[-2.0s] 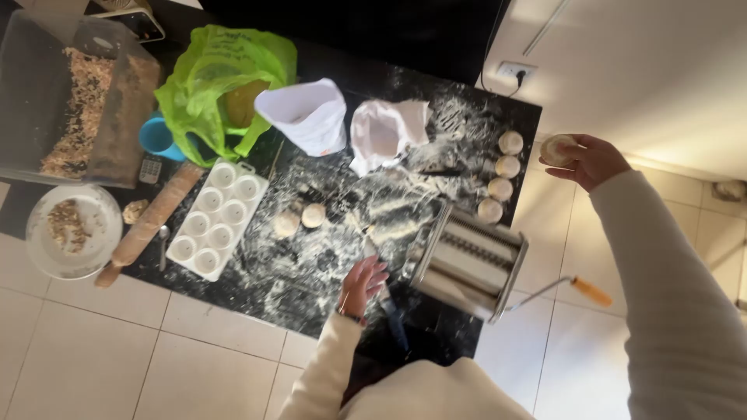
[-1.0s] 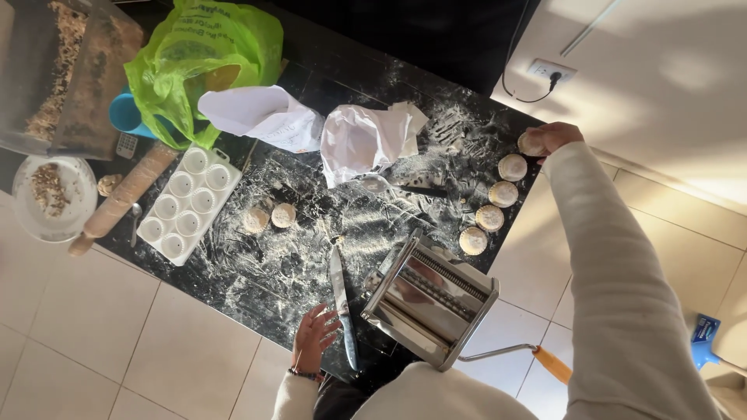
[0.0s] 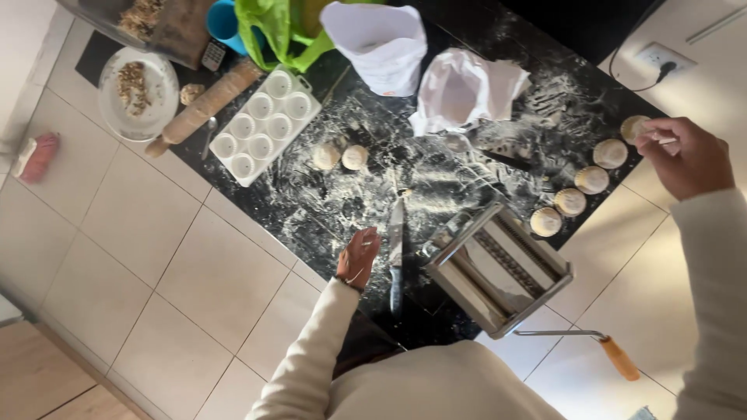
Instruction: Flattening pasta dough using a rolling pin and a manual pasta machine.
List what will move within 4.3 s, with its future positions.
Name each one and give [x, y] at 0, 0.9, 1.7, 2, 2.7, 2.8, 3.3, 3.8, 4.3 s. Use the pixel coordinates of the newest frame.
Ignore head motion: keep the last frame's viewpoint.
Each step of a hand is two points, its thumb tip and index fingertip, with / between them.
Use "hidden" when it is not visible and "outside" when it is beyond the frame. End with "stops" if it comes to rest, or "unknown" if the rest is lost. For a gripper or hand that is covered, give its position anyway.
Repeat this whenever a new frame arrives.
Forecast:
round stuffed pasta piece: [355, 157] [355, 157] [355, 157] [355, 157] [355, 157] [356, 181] [340, 190] [346, 190] [351, 204]
kitchen knife with dark blue handle: [396, 257] [395, 268] [358, 227] [354, 230] [348, 232] [348, 233] [339, 239] [338, 238] [334, 255]
left hand: [377, 239]/[374, 228] [345, 183]/[346, 155] [344, 186]/[346, 159] [343, 187]/[346, 160] [341, 200]/[342, 168] [341, 206]/[340, 173] [325, 209]/[323, 183] [330, 207]/[328, 187] [331, 204]/[347, 203]
right hand: [644, 141]/[657, 135] [390, 304]/[406, 297] [357, 247]/[371, 231] [356, 252]/[370, 238] [353, 250]/[366, 236] [354, 251]/[367, 236] [352, 261]/[362, 245] [354, 260]/[361, 243] [355, 280]/[364, 260]

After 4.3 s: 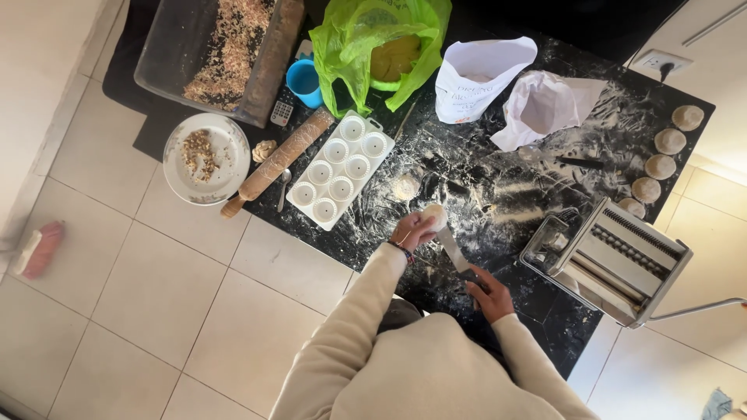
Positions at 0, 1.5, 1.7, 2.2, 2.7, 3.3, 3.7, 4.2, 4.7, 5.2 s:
round stuffed pasta piece: [433, 217] [469, 257] [470, 257] [468, 262] [467, 265] [463, 272] [483, 272] [696, 222] [623, 177] [613, 187]
kitchen knife with dark blue handle: [460, 261] [474, 243] stops
left hand: [431, 216]/[431, 216] [457, 249]/[467, 251] [458, 250]/[469, 250] [452, 248]/[462, 249] [457, 252]/[460, 254] [460, 255]/[458, 257] [477, 252]/[480, 248] [534, 244]/[528, 232] [520, 234]/[511, 228] [513, 235]/[502, 231]
right hand: [468, 287]/[468, 267] [489, 260]/[478, 255] [490, 259]/[480, 255] [489, 262]/[481, 254] [488, 263]/[479, 258] [468, 276]/[472, 260] [491, 272]/[493, 259] [709, 221]/[709, 208] [621, 178]/[616, 164] [609, 191]/[597, 175]

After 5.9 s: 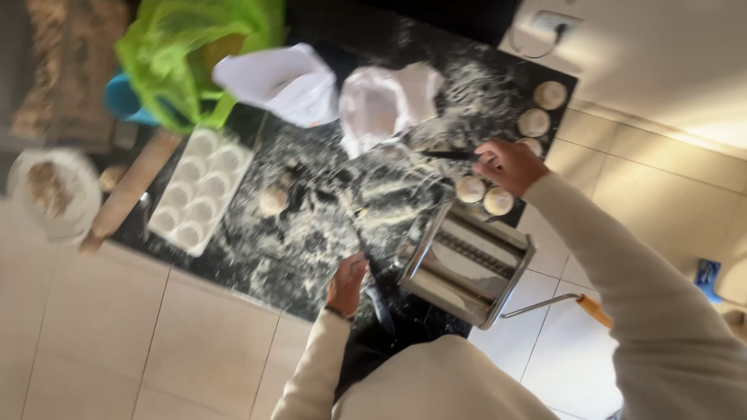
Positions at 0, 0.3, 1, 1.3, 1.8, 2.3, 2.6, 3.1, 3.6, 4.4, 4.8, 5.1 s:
round stuffed pasta piece: [273, 201] [273, 201] [273, 201] [273, 201] [273, 201] [291, 219] [312, 232] [325, 261] [340, 269] [372, 266] [444, 228] [513, 174]
kitchen knife with dark blue handle: [372, 283] [372, 283] [372, 273] [327, 267] [310, 266] [304, 268] [326, 280] [352, 277] [356, 279] [363, 281] stops
left hand: [362, 265]/[360, 255] [338, 257]/[335, 247] [281, 226]/[267, 204] [291, 227]/[274, 207] [289, 231]/[276, 209] [286, 221]/[291, 220] [302, 243]/[313, 229] [314, 270]/[327, 250] [338, 290]/[337, 253] [338, 285]/[340, 264] [347, 272]/[346, 253] [353, 256]/[355, 243]
right hand: [476, 168]/[480, 152] [389, 260]/[386, 234] [385, 307]/[392, 286] [337, 284]/[338, 261] [316, 275]/[318, 254] [315, 286]/[318, 263] [336, 301]/[337, 279] [361, 300]/[367, 279] [341, 283]/[343, 261] [373, 275]/[374, 259] [441, 248]/[442, 225] [507, 177]/[514, 163]

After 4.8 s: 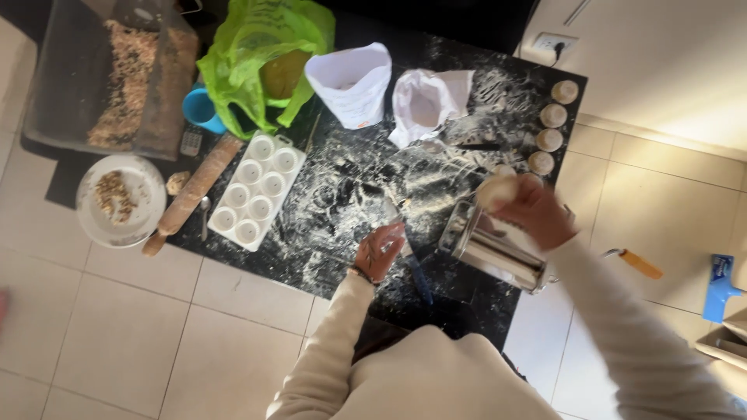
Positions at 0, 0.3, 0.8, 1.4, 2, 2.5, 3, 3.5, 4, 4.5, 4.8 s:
round stuffed pasta piece: [496, 192] [551, 151] [560, 134] [538, 143] [519, 152] stops
kitchen knife with dark blue handle: [410, 254] [410, 254] [410, 254] [410, 254] [410, 254] [410, 254] [410, 254] [410, 254] [423, 277] [447, 288] [407, 305]
small sieve with black handle: [460, 146] [460, 146] [460, 146] [442, 145] [446, 137] [438, 149] stops
left hand: [402, 240]/[400, 225] [404, 231]/[404, 219] [508, 153]/[513, 150] [492, 139]/[486, 141] [484, 153]/[484, 147] [382, 156]/[382, 158] [368, 169]/[364, 162] [342, 240]/[342, 236] [410, 201]/[416, 192] [410, 227]/[413, 223] [418, 258]/[420, 250]
right hand: [496, 208]/[494, 189] [547, 152]/[550, 143] [558, 136]/[559, 131] [533, 149]/[533, 138] [522, 151]/[530, 145] [523, 149]/[527, 140] [542, 169]/[544, 157] [424, 266]/[430, 250] [435, 302]/[447, 288] [464, 313]/[473, 299] [411, 291]/[416, 277]

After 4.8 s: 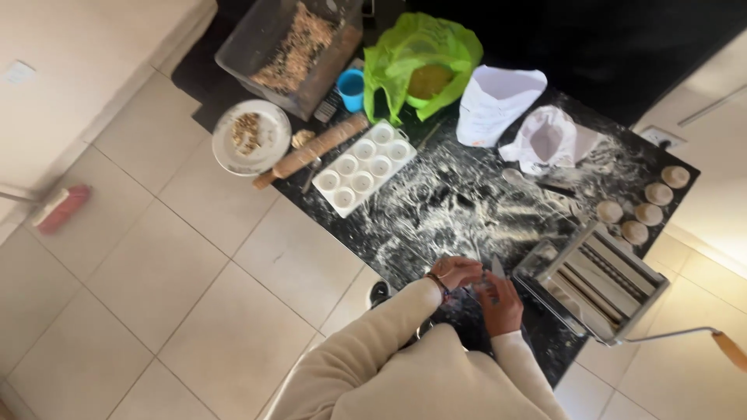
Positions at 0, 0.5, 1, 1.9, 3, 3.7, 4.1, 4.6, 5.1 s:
small lump of dough scraps: [302, 139] [302, 139] [302, 139] [319, 135] [366, 190] hidden hidden hidden hidden
left hand: [478, 270]/[481, 265] [422, 242]/[424, 245] [406, 230]/[407, 234] [317, 137]/[320, 128] [380, 193]/[377, 194] [364, 183]/[374, 180] [362, 178]/[371, 159] [367, 172]/[360, 169] [389, 159]/[375, 165]
right hand: [476, 288]/[486, 277] [417, 240]/[419, 238] [397, 223]/[401, 214] [470, 196]/[467, 195] [328, 168]/[347, 148] [382, 166]/[379, 185] [397, 174]/[377, 175] [408, 176]/[402, 182] [373, 174]/[380, 168]

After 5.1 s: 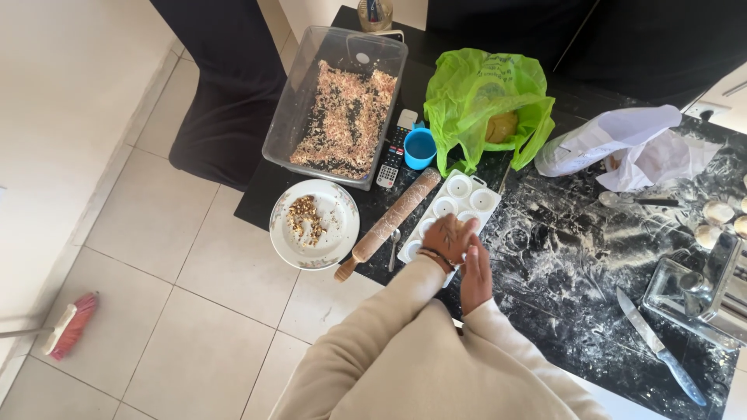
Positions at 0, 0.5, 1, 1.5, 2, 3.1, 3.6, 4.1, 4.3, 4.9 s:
small lump of dough scraps: hidden hidden hidden hidden [437, 235] [472, 253] [481, 253] [490, 253] [518, 259] [563, 300]
left hand: [478, 223]/[455, 227] [489, 249]/[480, 255] [494, 256]/[484, 244] [477, 245]/[472, 244] [465, 234]/[441, 243] [482, 258]/[471, 252] [480, 254]/[481, 234] [510, 256]/[487, 249] [533, 259]/[514, 261] [571, 302]/[561, 298]
right hand: [477, 249]/[471, 235] [500, 245]/[491, 249] [479, 243]/[486, 254] [487, 244]/[471, 244] [478, 251]/[473, 242] [495, 243]/[488, 259] [485, 243]/[480, 243] [529, 260]/[514, 261] [532, 283]/[521, 271] [586, 286]/[573, 297]

